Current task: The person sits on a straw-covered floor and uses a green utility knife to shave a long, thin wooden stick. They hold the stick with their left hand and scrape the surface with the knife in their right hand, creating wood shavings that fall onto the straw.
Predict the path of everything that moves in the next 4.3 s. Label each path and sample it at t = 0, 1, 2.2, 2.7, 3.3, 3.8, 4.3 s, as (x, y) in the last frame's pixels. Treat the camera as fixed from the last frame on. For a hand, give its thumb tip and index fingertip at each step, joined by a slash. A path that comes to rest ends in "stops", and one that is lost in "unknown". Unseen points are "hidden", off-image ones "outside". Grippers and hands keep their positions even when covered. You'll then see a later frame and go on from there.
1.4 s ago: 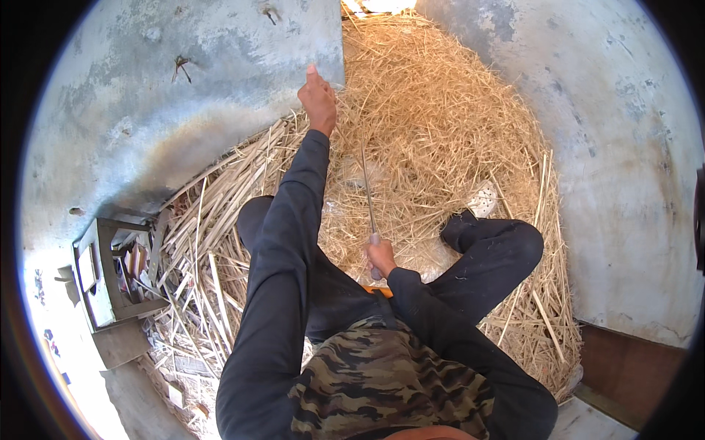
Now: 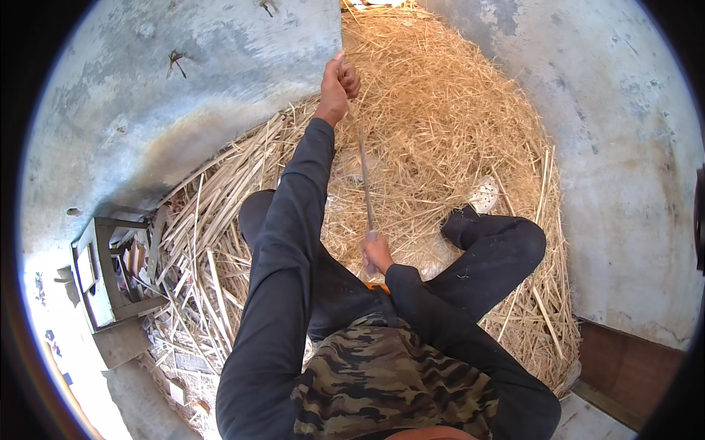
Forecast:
long-bladed knife: (368, 207) (400, 180) (373, 211) (377, 211) (373, 197) (364, 200) (348, 191)
long thin wooden stick: (351, 113) hidden hidden hidden hidden hidden (332, 123)
left hand: (333, 53)/(335, 82) (352, 72)/(346, 97) (276, 78)/(286, 94) (288, 70)/(300, 83) (289, 69)/(299, 86) (283, 71)/(291, 87) (299, 79)/(299, 97)
right hand: (364, 239)/(366, 243) (378, 222)/(381, 227) (366, 232)/(369, 239) (368, 237)/(370, 242) (364, 229)/(367, 233) (358, 233)/(362, 237) (341, 230)/(345, 234)

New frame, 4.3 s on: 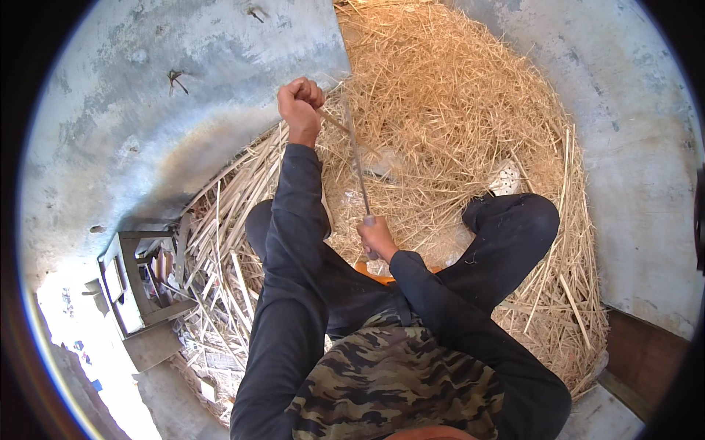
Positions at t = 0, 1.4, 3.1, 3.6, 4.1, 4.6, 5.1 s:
long-bladed knife: (362, 187) (377, 215) (400, 199) (396, 202) (585, 207) (519, 288) (508, 289)
long thin wooden stick: (334, 122) hidden outside hidden hidden hidden hidden
left hand: (294, 83)/(297, 100) (254, 99)/(277, 108) (75, 176)/(113, 154) (457, 105)/(445, 105) (230, 172)/(237, 171) (79, 348)/(51, 302) (194, 138)/(199, 110)
right hand: (358, 227)/(362, 230) (372, 231)/(373, 235) (387, 222)/(390, 227) (384, 221)/(388, 226) (530, 245)/(534, 247) (518, 286)/(511, 291) (512, 292)/(510, 297)

